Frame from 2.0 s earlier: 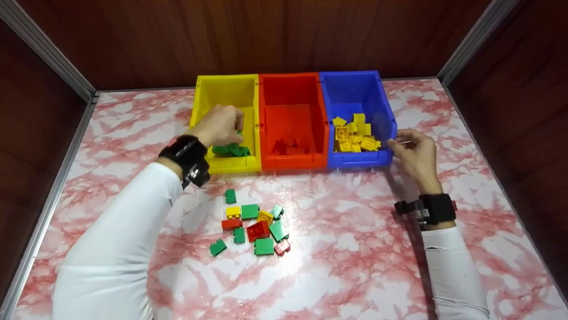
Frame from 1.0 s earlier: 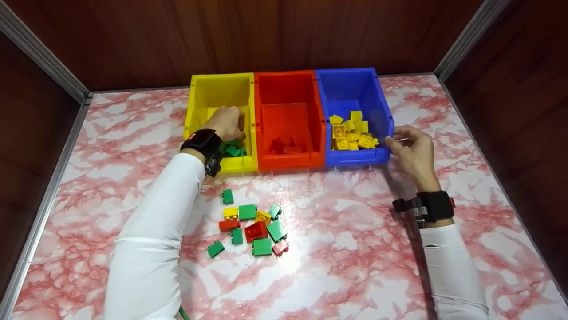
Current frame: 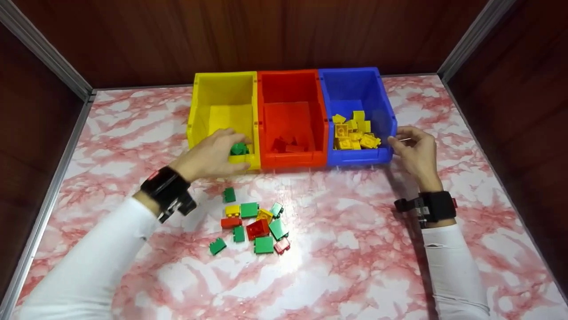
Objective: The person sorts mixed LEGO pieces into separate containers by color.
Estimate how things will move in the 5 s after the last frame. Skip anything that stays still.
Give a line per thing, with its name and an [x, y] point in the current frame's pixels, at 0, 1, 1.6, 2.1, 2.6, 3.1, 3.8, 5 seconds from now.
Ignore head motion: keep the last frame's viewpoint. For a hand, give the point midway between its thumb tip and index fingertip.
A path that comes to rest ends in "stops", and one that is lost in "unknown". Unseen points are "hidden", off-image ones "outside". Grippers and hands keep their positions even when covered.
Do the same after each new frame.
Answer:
narrow green LEGO brick: [229, 195] [231, 192] [235, 161] [235, 132] hidden hidden [227, 139] [227, 139]
left hand: [255, 153] [240, 197] [247, 168] [245, 138] [241, 134] [241, 129] [240, 169] [248, 217]

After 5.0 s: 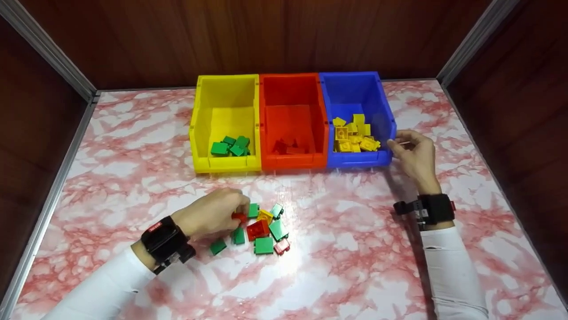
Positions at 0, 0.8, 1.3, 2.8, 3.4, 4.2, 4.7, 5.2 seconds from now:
narrow red LEGO brick: [240, 217] hidden hidden [280, 151] stops
small yellow LEGO brick: [233, 212] [233, 212] [233, 212] [234, 211] [237, 204] [307, 189] [345, 170] hidden
left hand: [249, 218] [295, 159] [289, 143] [245, 208] [245, 203] [315, 189] [350, 171] [368, 142]

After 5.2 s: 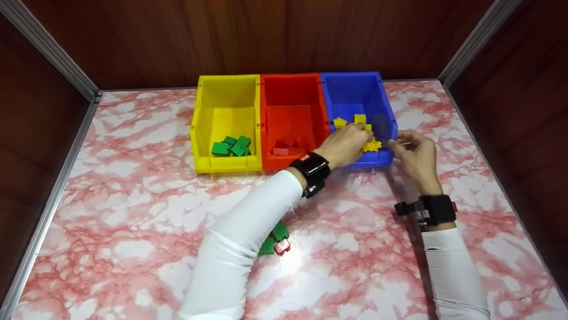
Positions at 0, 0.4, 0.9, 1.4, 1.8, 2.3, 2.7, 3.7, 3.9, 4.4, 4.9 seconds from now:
square green LEGO brick: [251, 213] [251, 213] [251, 213] [251, 213] [251, 213] [253, 207] [248, 190] [248, 134] [249, 135] [247, 136] [244, 138]
left hand: [369, 142] [370, 140] [341, 161] [280, 188] [259, 201] [260, 212] [258, 195] [252, 135] [253, 136] [252, 133] [263, 159]

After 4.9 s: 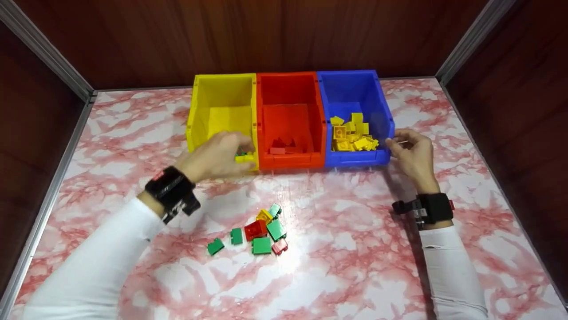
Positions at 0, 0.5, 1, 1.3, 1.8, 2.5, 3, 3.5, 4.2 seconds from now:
flat yellow LEGO piece: [264, 216] [265, 215] [266, 214] [263, 204] [243, 165] hidden hidden [333, 117] hidden
large red LEGO brick: [256, 230] [256, 230] [256, 230] [254, 224] [253, 212] stops
left hand: [260, 159] [273, 207] [274, 217] [271, 208] [252, 169] [234, 131] [253, 109] [337, 119] [364, 132]

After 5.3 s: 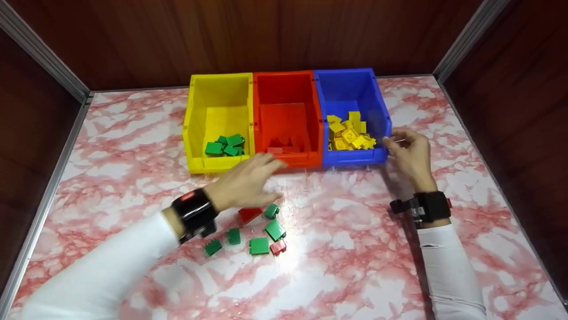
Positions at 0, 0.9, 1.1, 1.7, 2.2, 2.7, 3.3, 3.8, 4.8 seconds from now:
large red LEGO brick: [250, 213] [255, 206] [263, 188] [292, 144] hidden hidden hidden [290, 144] [290, 144]
small green LEGO brick: [272, 211] [272, 211] [272, 211] [272, 211] [272, 211] [272, 211] [272, 211] [272, 211] [258, 194]
left hand: [289, 177] [263, 209] [273, 193] [302, 151] [307, 138] [304, 141] [304, 162] [283, 201] [266, 196]

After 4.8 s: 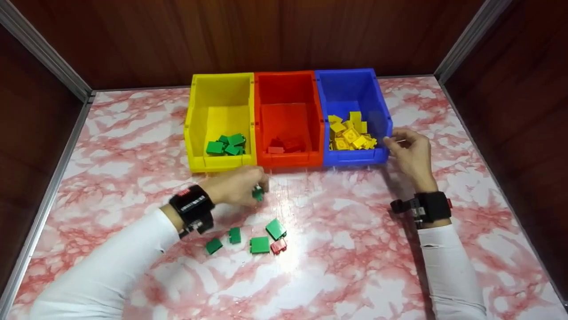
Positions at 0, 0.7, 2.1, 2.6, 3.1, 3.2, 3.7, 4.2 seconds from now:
small green LEGO brick: [258, 193] [220, 144] [219, 146] [219, 146] [219, 146] [219, 146] [219, 146] hidden
square green LEGO brick: [276, 229] [276, 229] [276, 229] [276, 229] [280, 232] [279, 231] [273, 215] [245, 163]
left hand: [267, 196] [228, 146] [271, 184] [284, 224] [284, 236] [284, 236] [280, 219] [256, 166]

